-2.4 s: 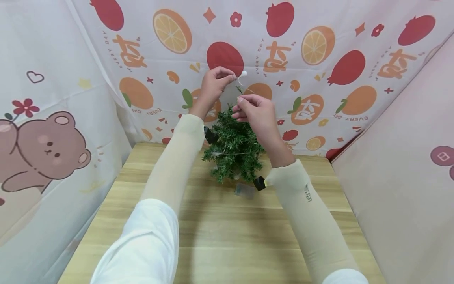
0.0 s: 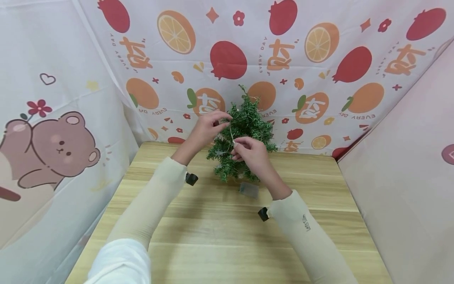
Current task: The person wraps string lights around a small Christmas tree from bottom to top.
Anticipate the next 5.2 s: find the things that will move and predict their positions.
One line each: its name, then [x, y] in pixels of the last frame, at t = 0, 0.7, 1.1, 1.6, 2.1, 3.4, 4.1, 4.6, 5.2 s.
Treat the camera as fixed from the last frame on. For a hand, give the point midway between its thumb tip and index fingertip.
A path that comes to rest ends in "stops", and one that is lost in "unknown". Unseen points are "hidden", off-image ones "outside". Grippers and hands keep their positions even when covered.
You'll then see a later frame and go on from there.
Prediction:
string lights with thin clear wire: [232, 136] [246, 124] [247, 115] [247, 104] [247, 98] [239, 90] [246, 102] [248, 107] [246, 111]
left hand: [218, 121] [226, 128] [226, 120] [231, 107] [234, 101] [228, 93] [232, 105] [231, 107] [226, 109]
right hand: [221, 142] [245, 118] [248, 102] [245, 94] [241, 89] [228, 89] [238, 103] [240, 111] [237, 112]

